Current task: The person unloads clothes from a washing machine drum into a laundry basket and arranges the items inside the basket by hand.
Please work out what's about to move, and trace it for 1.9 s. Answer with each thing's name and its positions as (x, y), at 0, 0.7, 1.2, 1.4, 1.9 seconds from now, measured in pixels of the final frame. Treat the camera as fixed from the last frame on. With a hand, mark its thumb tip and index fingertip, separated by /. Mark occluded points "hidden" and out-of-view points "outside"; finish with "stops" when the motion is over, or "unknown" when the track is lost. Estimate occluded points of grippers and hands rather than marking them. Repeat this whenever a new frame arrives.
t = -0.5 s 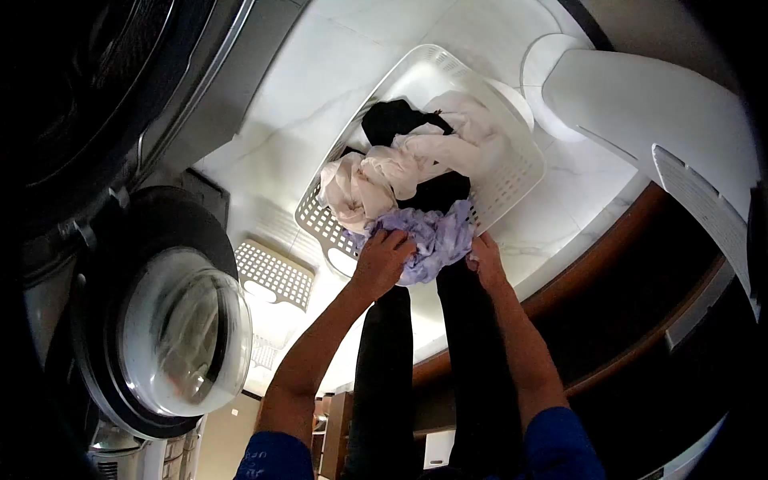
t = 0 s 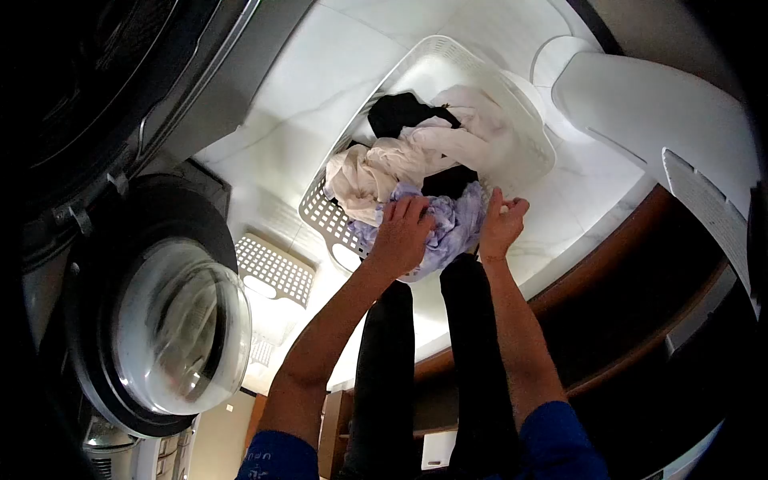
lavender garment: (439, 228) (420, 233) (434, 226) (431, 201) (423, 202)
cream garment: (370, 176) (370, 176) (362, 177) (360, 162) (366, 156)
pale pinkish-white garment: (462, 134) (453, 139) (443, 142) stops
left hand: (418, 240)/(430, 225) (402, 257)/(397, 223) (407, 240)/(383, 198) (402, 200)/(373, 171) (473, 254)/(456, 214)
right hand: (498, 192)/(516, 195) (430, 219)/(432, 206) (490, 232)/(493, 226) (469, 217)/(472, 216) (454, 251)/(457, 239)

